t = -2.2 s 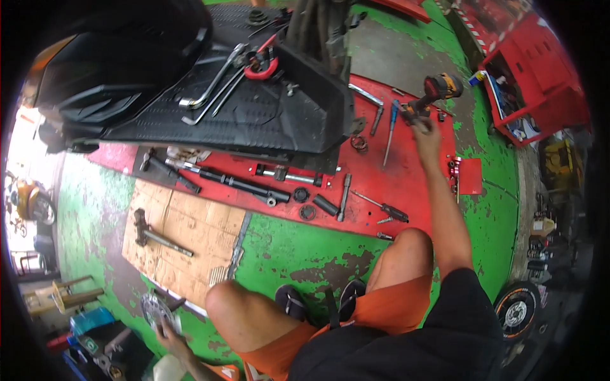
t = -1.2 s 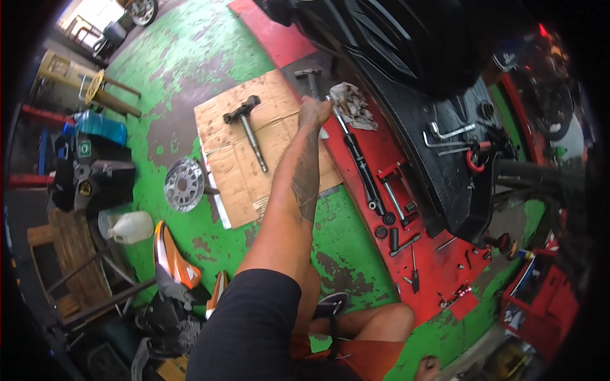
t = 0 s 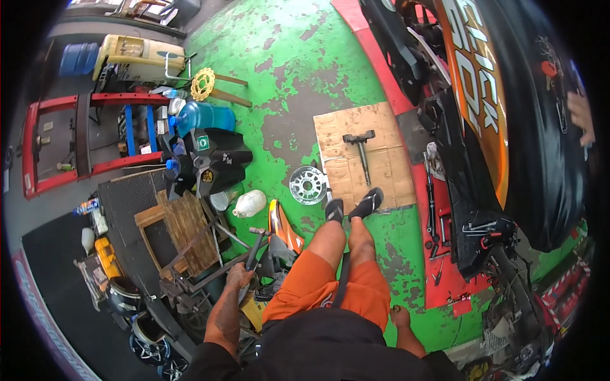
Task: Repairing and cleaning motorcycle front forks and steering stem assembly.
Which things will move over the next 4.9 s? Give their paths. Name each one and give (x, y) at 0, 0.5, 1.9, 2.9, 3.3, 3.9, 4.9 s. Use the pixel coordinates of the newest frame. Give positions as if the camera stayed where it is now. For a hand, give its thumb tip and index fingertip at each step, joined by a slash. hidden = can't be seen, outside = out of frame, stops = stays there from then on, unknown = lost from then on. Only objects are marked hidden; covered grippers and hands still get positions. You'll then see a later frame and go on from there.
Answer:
ball-peen hammer with dark handle: (254, 250) (245, 196) (349, 126) stops
long screwdriver with yellowish handle: (396, 310) (392, 299) hidden hidden (313, 212) (348, 126) (377, 145)
crumpled white rag: hidden hidden hidden (250, 168) (268, 135) (349, 110) (349, 110)
left hand: (253, 272)/(248, 269) (235, 220)/(231, 216) (366, 95)/(365, 90) (266, 135)/(261, 124) (281, 112)/(286, 96) (338, 129)/(343, 121) (345, 143)/(348, 134)
right hand: (392, 309)/(395, 311) (386, 299)/(389, 304) (364, 177)/(375, 176) (303, 278)/(315, 280) (310, 212)/(326, 202) (343, 120)/(348, 122) (376, 137)/(375, 139)

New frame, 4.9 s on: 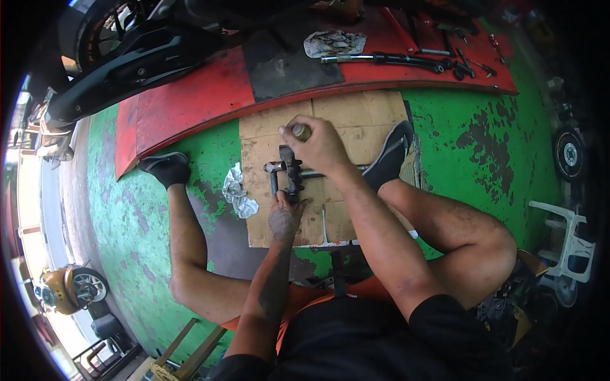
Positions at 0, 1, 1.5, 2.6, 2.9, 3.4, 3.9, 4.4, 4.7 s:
ball-peen hammer with dark handle: (274, 185) (266, 199) (267, 171) (267, 249) (268, 249) (268, 242) (269, 246) stops
long screwdriver with yellowish handle: (301, 132) (329, 107) (340, 114) (247, 198) (249, 200) (265, 193) (260, 197) stops
left hand: (301, 204)/(284, 196) (273, 193)/(261, 193) (273, 173)/(264, 173) (274, 215)/(275, 217) (273, 214)/(274, 217) (276, 212)/(271, 206) (272, 213)/(274, 219) stops
right hand: (283, 132)/(290, 136) (308, 109)/(315, 112) (321, 115)/(323, 115) (235, 200)/(246, 196) (241, 205)/(246, 197) (261, 198)/(267, 186) (250, 203)/(254, 194) (255, 199)/(257, 189) (251, 194)/(259, 191)

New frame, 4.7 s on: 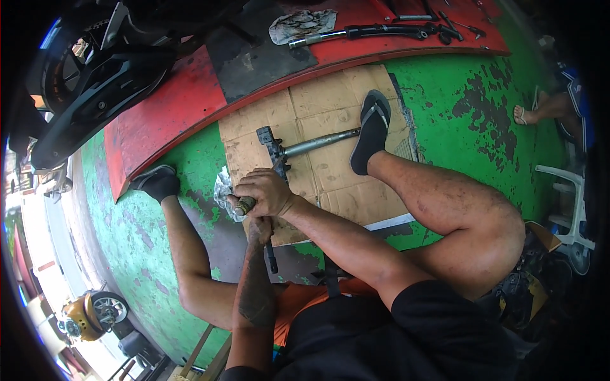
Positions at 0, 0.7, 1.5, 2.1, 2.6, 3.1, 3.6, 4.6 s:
ball-peen hammer with dark handle: (268, 246) (269, 241) (254, 235) (207, 240) (208, 246) (188, 263) (192, 252) (199, 238)
long screwdriver with yellowish handle: (246, 204) (253, 192) (249, 183) (238, 190) (240, 199) (243, 192) (232, 145) (246, 100)
left hand: (268, 209)/(271, 215) (271, 208)/(266, 205) (256, 205)/(250, 202) (212, 249)/(209, 239) (214, 246)/(220, 244) (193, 265)/(202, 257) (199, 256)/(207, 248) (206, 239)/(213, 234)
right hand: (236, 200)/(244, 195) (239, 188)/(252, 186) (234, 180)/(250, 178) (225, 183)/(241, 184) (230, 195)/(243, 192) (238, 201)/(238, 188) (212, 158)/(226, 157) (228, 110)/(239, 116)

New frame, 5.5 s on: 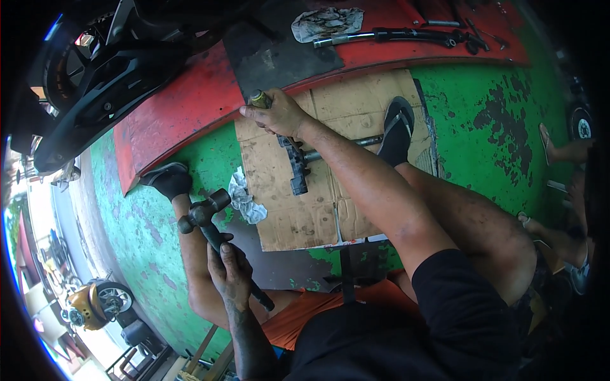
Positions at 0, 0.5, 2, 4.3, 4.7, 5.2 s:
ball-peen hammer with dark handle: (215, 246) (216, 242) (186, 168) (226, 247) (177, 287) (203, 270)
long screwdriver with yellowish handle: (261, 101) (260, 103) (241, 136) (258, 194) (266, 209) (301, 174)
right hand: (241, 112)/(256, 120) (240, 113)/(256, 121) (235, 144)/(249, 145) (255, 204)/(251, 193) (263, 219)/(261, 210) (300, 183)/(297, 180)

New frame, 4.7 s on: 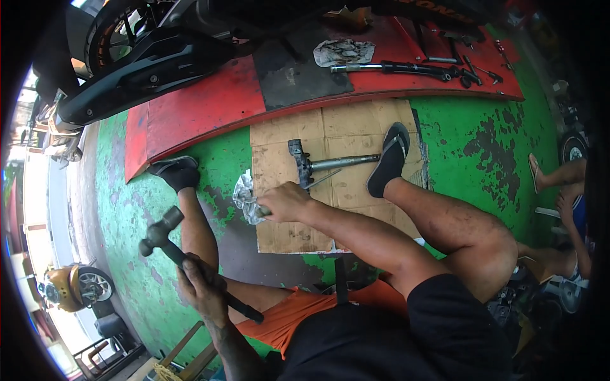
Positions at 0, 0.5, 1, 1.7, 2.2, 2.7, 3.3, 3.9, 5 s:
ball-peen hammer with dark handle: (179, 257) (208, 246) (220, 233) (215, 239) (219, 239) (219, 241) (226, 241) (225, 242) (152, 311)
long screwdriver with yellowish handle: (272, 207) (306, 183) (260, 212) (260, 204) (262, 205) (267, 212) (271, 212) (270, 211) (263, 191)
left hand: (186, 262)/(198, 264) (215, 251)/(223, 254) (227, 237)/(236, 239) (222, 243)/(231, 246) (225, 243)/(234, 244) (226, 246)/(234, 247) (232, 246)/(240, 247) (232, 247)/(239, 247) (145, 310)/(156, 298)
right hand: (268, 215)/(267, 207) (303, 191)/(302, 188) (263, 219)/(259, 208) (261, 212)/(258, 200) (263, 213)/(260, 199) (267, 216)/(265, 207) (270, 215)/(268, 207) (271, 215)/(267, 207) (262, 201)/(260, 188)

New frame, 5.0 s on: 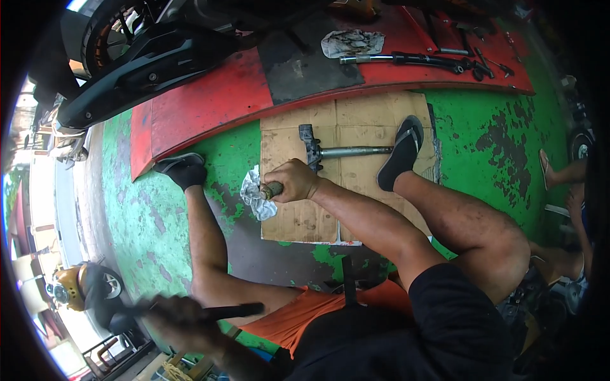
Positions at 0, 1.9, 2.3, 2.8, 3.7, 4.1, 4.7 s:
ball-peen hammer with dark handle: (162, 315) (180, 313) (207, 248) (210, 253) (220, 250) (224, 249) (228, 241)
long screwdriver with yellowish handle: (274, 189) (276, 182) (273, 194) (317, 176) (331, 190) (319, 181) (258, 197)
metal steering stem with black clamp: (330, 152) (330, 152) (330, 152) (330, 152) (347, 180) (341, 170) (338, 161)
left hand: (155, 315)/(166, 303) (171, 311)/(185, 299) (218, 248)/(227, 250) (216, 256)/(226, 256) unknown
right hand: (272, 198)/(271, 185) (270, 192)/(270, 179) (271, 203)/(270, 193) (313, 179)/(314, 177) (325, 192)/(318, 188) (321, 180)/(319, 180) (254, 207)/(262, 196)

